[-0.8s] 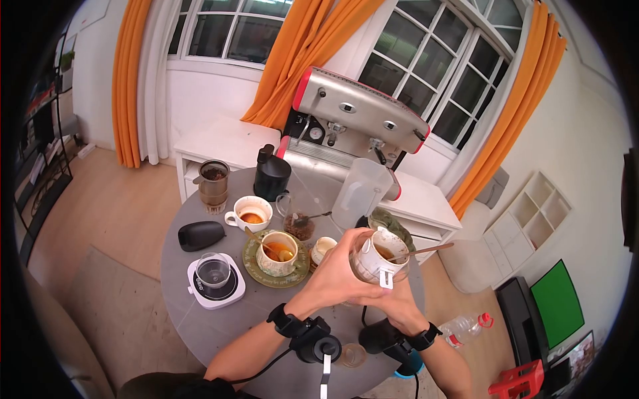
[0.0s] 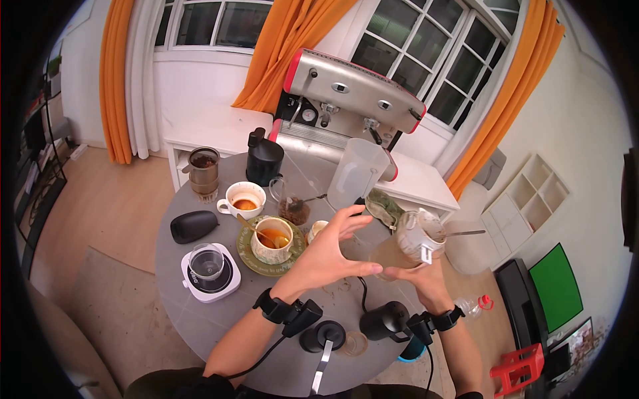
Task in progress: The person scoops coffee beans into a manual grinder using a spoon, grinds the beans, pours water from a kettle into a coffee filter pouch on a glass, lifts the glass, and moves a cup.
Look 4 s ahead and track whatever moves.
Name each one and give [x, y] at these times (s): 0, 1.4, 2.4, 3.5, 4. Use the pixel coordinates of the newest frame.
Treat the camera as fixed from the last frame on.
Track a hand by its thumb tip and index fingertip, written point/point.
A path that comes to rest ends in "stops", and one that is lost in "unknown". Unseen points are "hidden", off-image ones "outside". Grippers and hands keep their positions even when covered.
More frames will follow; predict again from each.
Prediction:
glass with coffee filter pouch and spoon: [407, 246] [412, 278] [425, 268] stops
small white cup with straight handle: [318, 232] [318, 232] [318, 232] [289, 214] [283, 216]
left hand: [378, 271]/[365, 208] [324, 302]/[318, 300] [319, 296]/[313, 296] stops
right hand: [388, 273]/[401, 237] [397, 294]/[409, 273] [337, 237]/[337, 247] [298, 239]/[300, 238] [296, 241]/[302, 236]

